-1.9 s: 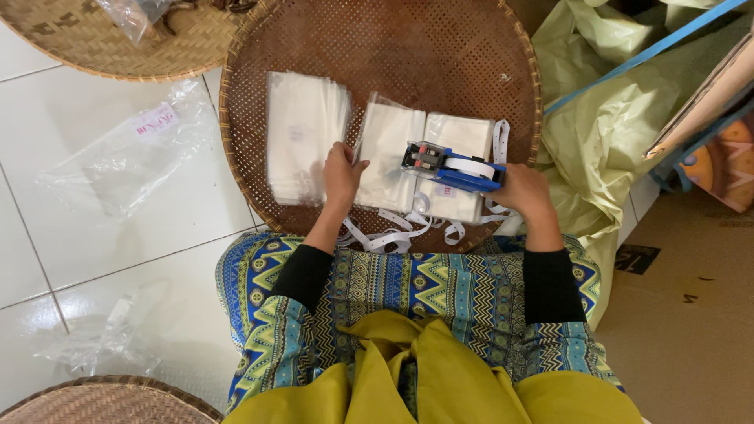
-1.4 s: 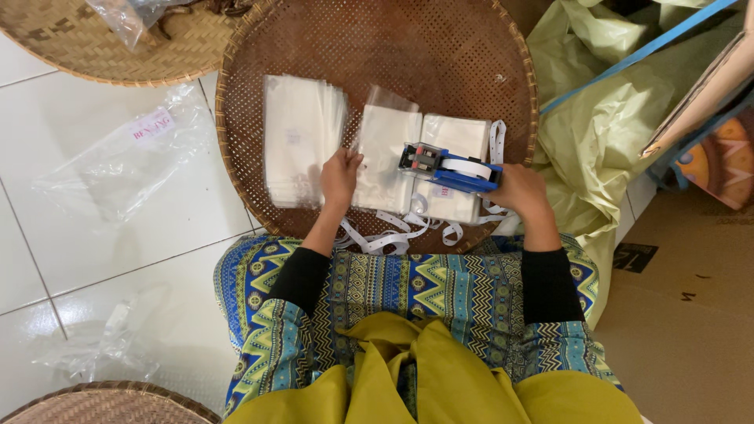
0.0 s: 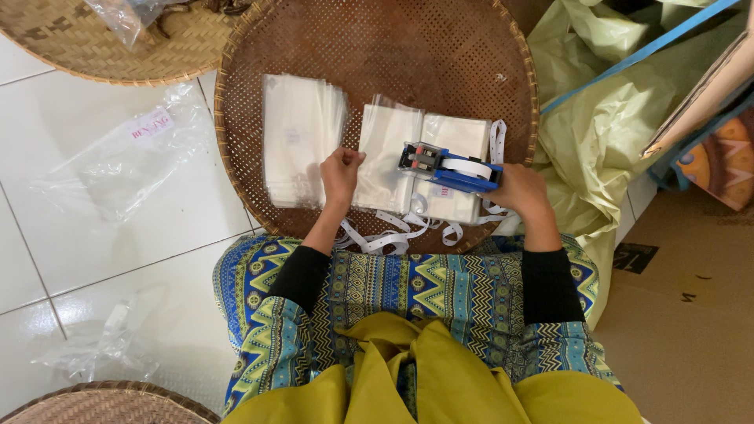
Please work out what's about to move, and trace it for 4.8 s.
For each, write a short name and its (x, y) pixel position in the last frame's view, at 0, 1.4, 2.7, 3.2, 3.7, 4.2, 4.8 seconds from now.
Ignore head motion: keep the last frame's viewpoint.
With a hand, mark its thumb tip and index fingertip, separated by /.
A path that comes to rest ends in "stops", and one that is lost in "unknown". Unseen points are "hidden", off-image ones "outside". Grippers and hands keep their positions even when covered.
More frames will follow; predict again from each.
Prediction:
blue price label gun: (450, 168) (451, 169) (450, 170) (450, 169) (438, 153) (449, 164) (451, 165)
left hand: (362, 155)/(357, 158) (371, 155)/(379, 157) (355, 154)/(351, 146) (358, 156)/(352, 148) (372, 161)/(361, 163) (363, 154)/(356, 159) (363, 162)/(358, 142)
right hand: (480, 194)/(488, 179) (480, 195)/(487, 178) (480, 195)/(487, 179) (480, 194)/(487, 180) (467, 180)/(478, 165) (479, 190)/(492, 173) (481, 192)/(489, 175)

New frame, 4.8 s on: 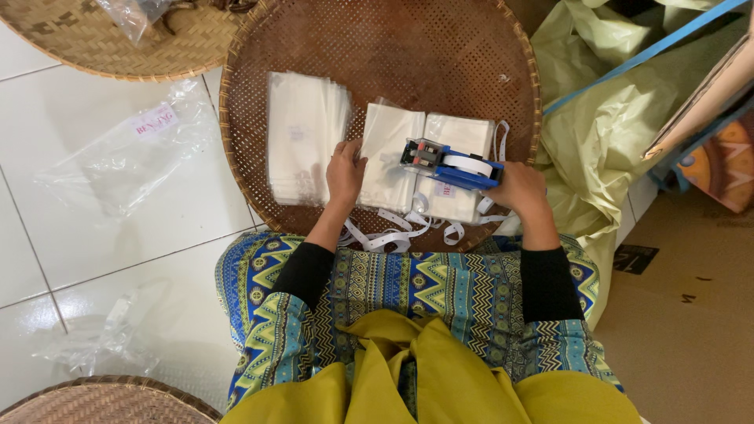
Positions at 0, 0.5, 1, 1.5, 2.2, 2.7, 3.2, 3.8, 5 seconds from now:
clear plastic bag: (389, 153) (387, 153) (388, 151) (348, 87) (393, 111) (415, 119) (399, 114) (397, 116) (367, 127)
clear plastic bag: hidden hidden hidden (351, 89) (395, 111) (417, 120) (400, 114) (399, 117) (394, 121)
left hand: (365, 161)/(360, 141) (366, 159)/(361, 145) (362, 152)/(349, 132) (335, 137)/(320, 139) (409, 167)/(406, 164) (405, 168)/(398, 159) (413, 169)/(406, 165) (411, 171)/(408, 169) (398, 169)/(400, 161)
right hand: (482, 193)/(490, 176) (482, 192)/(489, 175) (481, 192)/(489, 177) (498, 191)/(521, 141) (413, 179)/(415, 165) (413, 178)/(415, 168) (411, 185)/(423, 166) (415, 186)/(423, 168) (431, 179)/(448, 174)

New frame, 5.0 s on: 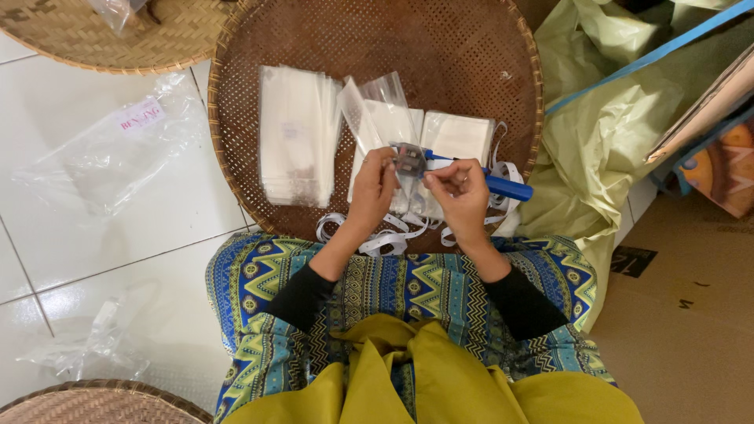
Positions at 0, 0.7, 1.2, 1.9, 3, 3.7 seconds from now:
blue price label gun: (454, 171) (454, 171) (468, 135) (473, 132) (461, 158) (461, 158)
clear plastic bag: (363, 122) (339, 129) (379, 137) (254, 112) (256, 110) (300, 128)
clear plastic bag: (391, 118) (342, 131) (382, 137) (399, 123) hidden hidden
left hand: (395, 166)/(397, 159) (334, 149)/(334, 146) (362, 146)/(364, 145) (355, 140)/(330, 122) (266, 143)/(255, 144) (277, 153)/(261, 137)
right hand: (429, 177)/(446, 172) (482, 203)/(499, 159) (483, 180)/(500, 154) (485, 166)/(498, 145) (493, 187)/(503, 172) (489, 191)/(502, 172)

